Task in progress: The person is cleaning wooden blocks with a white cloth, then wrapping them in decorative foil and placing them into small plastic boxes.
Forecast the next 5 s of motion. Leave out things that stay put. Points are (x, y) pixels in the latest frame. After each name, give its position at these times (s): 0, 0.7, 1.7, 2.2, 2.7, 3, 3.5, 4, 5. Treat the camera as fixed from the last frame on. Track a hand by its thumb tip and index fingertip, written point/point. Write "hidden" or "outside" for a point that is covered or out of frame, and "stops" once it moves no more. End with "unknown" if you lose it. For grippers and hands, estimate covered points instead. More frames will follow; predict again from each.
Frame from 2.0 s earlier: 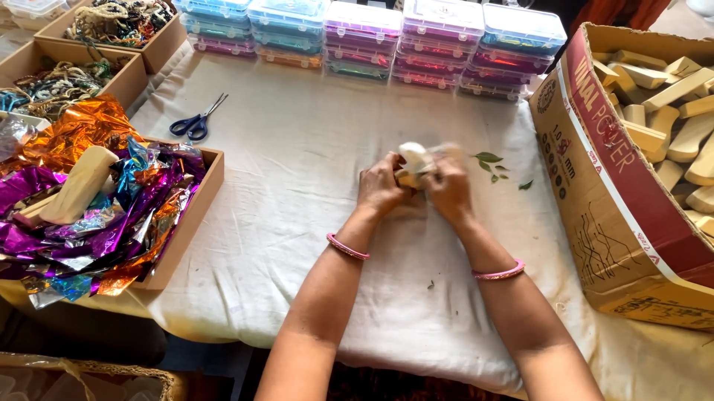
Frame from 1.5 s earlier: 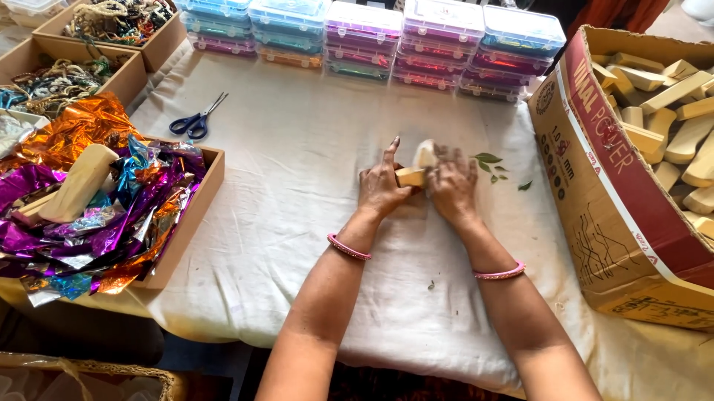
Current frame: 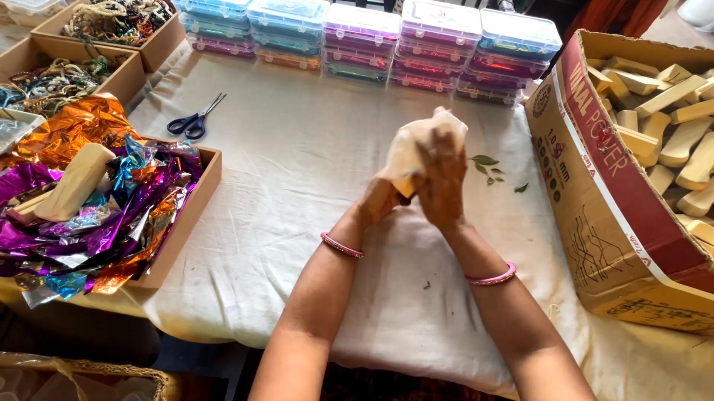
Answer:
pair of pale wooden blocks: (406, 185) (407, 187) (411, 185) (409, 184) (407, 182) (401, 182) (406, 182) (400, 182) (389, 169)
white cloth: (422, 143) (428, 167) (431, 172) (432, 171) (433, 171) (434, 170) (433, 170) (431, 169) (408, 173)
left hand: (397, 163)/(416, 163) (416, 195)/(407, 169) (416, 199)/(404, 141) (414, 198)/(401, 138) (412, 197)/(400, 137) (411, 195)/(400, 139) (412, 200)/(401, 142) (413, 201)/(396, 141) (376, 151)/(367, 136)
right hand: (412, 171)/(415, 142) (413, 177)/(409, 157) (423, 172)/(422, 157) (418, 176)/(422, 155) (410, 176)/(415, 155) (401, 181)/(410, 157) (409, 176)/(422, 154) (403, 178)/(415, 153) (406, 177)/(409, 167)

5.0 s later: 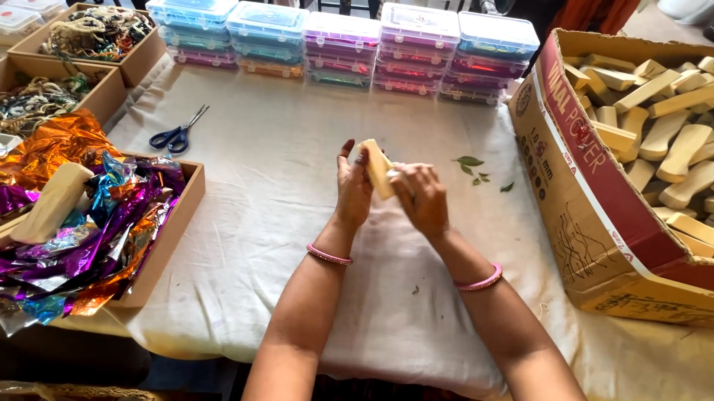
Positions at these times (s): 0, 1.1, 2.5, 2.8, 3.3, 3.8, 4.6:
pair of pale wooden blocks: (378, 169) (401, 184) (388, 178) (401, 204) (416, 183) (397, 177) (413, 186)
white cloth: (397, 173) (423, 146) (384, 194) (416, 170) (440, 175) (424, 193) (440, 169)
left hand: (365, 151)/(356, 137) (403, 163)/(416, 153) (381, 165)/(396, 150) (403, 171)/(422, 168) (426, 191)/(419, 156) (405, 186)/(387, 152) (406, 160)/(418, 152)
right hand: (395, 176)/(398, 167) (415, 174)/(412, 161) (373, 210)/(373, 169) (416, 169)/(426, 135) (441, 155)/(442, 142) (422, 172)/(418, 160) (431, 161)/(441, 144)

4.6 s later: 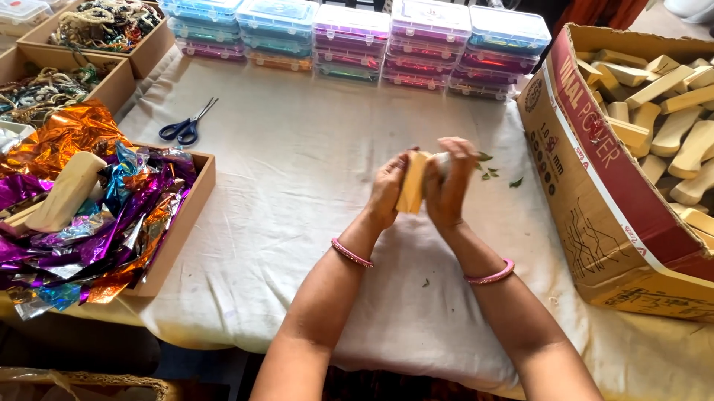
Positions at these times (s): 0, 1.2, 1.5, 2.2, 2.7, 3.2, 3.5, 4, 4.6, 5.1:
pair of pale wooden blocks: (413, 182) (393, 153) (405, 185) (410, 183) (378, 156) (398, 178) (387, 164) (377, 152) (370, 154) (420, 184)
white cloth: (441, 165) (424, 163) (420, 163) hidden hidden (406, 159) (391, 155) (366, 178) (386, 175) (418, 157)
left hand: (406, 156)/(419, 148) (376, 154)/(393, 143) (403, 162)/(419, 154) (412, 197)/(404, 166) (374, 146)/(363, 136) (392, 153)/(413, 143) (374, 150)/(400, 143) (363, 146)/(390, 139) (363, 147)/(361, 129) (419, 197)/(423, 157)
right hand: (432, 157)/(442, 140) (367, 217)/(371, 163) (405, 165)/(425, 134) (423, 165)/(424, 154) (394, 179)/(391, 161) (394, 185)/(416, 138) (376, 193)/(384, 148) (368, 218)/(364, 183) (391, 189)/(385, 161) (432, 155)/(427, 152)

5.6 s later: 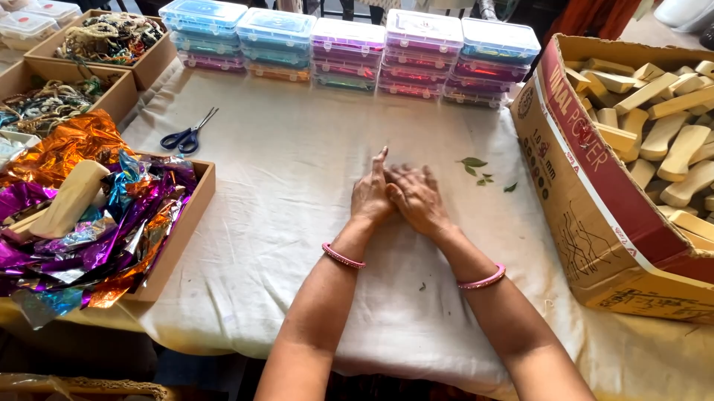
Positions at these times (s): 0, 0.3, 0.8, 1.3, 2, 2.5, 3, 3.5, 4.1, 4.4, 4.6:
pair of pale wooden blocks: (395, 187) (401, 188) (407, 191) (415, 196) (407, 192) stops
white cloth: (408, 173) (418, 170) (422, 185) (436, 196) stops
blue and silver foil sheet: (127, 179) (127, 179) (127, 179) (127, 179) (127, 179) (127, 179) (127, 179) (132, 175) (144, 174) (151, 166) (162, 168)
left hand: (397, 186)/(382, 148) (406, 199)/(398, 170) (403, 203)/(401, 179) (396, 205)/(396, 176) (399, 186)/(389, 167) (298, 141)/(284, 120) (98, 181)/(60, 173) (103, 183)/(65, 161) (117, 201)/(86, 155) (105, 198)/(81, 151) (100, 198)/(77, 150)
right hand: (389, 187)/(388, 167) (414, 178)/(420, 159) (354, 187)/(354, 158) (166, 161)/(167, 153) (199, 165)/(197, 156) (270, 144)/(257, 132) (212, 157)/(214, 150) (152, 159)/(166, 154) (175, 164)/(176, 169) (191, 150)/(190, 157) (206, 144)/(202, 151)

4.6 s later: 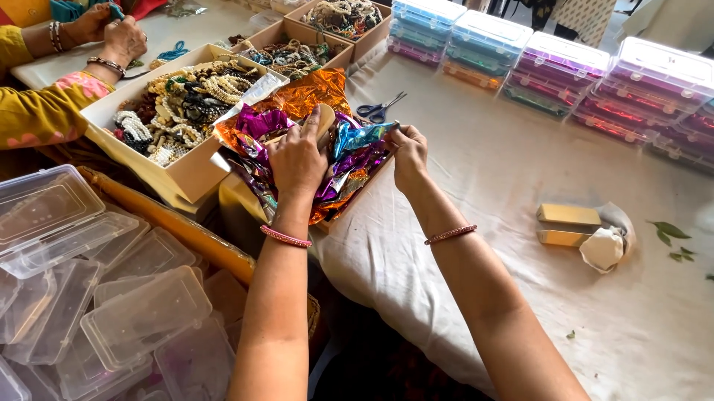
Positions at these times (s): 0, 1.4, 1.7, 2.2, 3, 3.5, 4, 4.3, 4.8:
pair of pale wooden blocks: (567, 224) (567, 224) (567, 224) (567, 224) (558, 232) (564, 237) (576, 241) (626, 219) (547, 223)
blue and silver foil sheet: (361, 135) (377, 147) (479, 164) (566, 210) (509, 202) (504, 190) (520, 220) (550, 223) (559, 219)
left hand: (312, 145)/(315, 105) (300, 145)/(299, 109) (291, 140)/(293, 107) (508, 183)/(509, 175) (500, 215)/(492, 178) (487, 206)/(479, 172) (496, 223)/(514, 224) (551, 251)/(525, 208) (527, 268)/(529, 207)
right hand: (394, 125)/(390, 129) (440, 146)/(434, 137) (531, 188)/(529, 180) (590, 225)/(595, 217) (570, 245)/(589, 213) (546, 250)/(574, 226) (567, 253)/(580, 228) (607, 229)/(645, 218) (543, 243)/(561, 212)

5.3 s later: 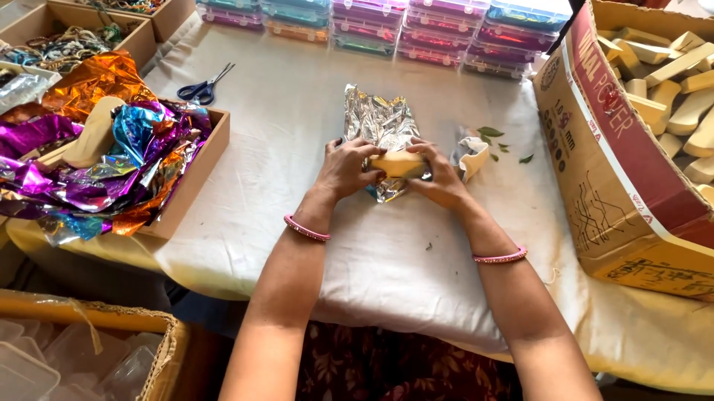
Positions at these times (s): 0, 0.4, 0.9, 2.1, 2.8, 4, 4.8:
blue and silver foil sheet: (379, 136) (380, 135) (377, 135) (391, 140) (394, 140) (394, 145) (393, 149)
left hand: (382, 176)/(384, 152) (380, 174)/(381, 151) (378, 175)/(379, 153) (384, 176)/(384, 160) (384, 152)/(374, 152) (383, 160)/(364, 158) (385, 161)/(374, 157)
right hand: (407, 181)/(407, 149) (403, 171)/(413, 144) (402, 183)/(414, 155) (417, 164)/(424, 164) (440, 146)/(454, 140) (396, 181)/(398, 156) (413, 162)/(421, 164)

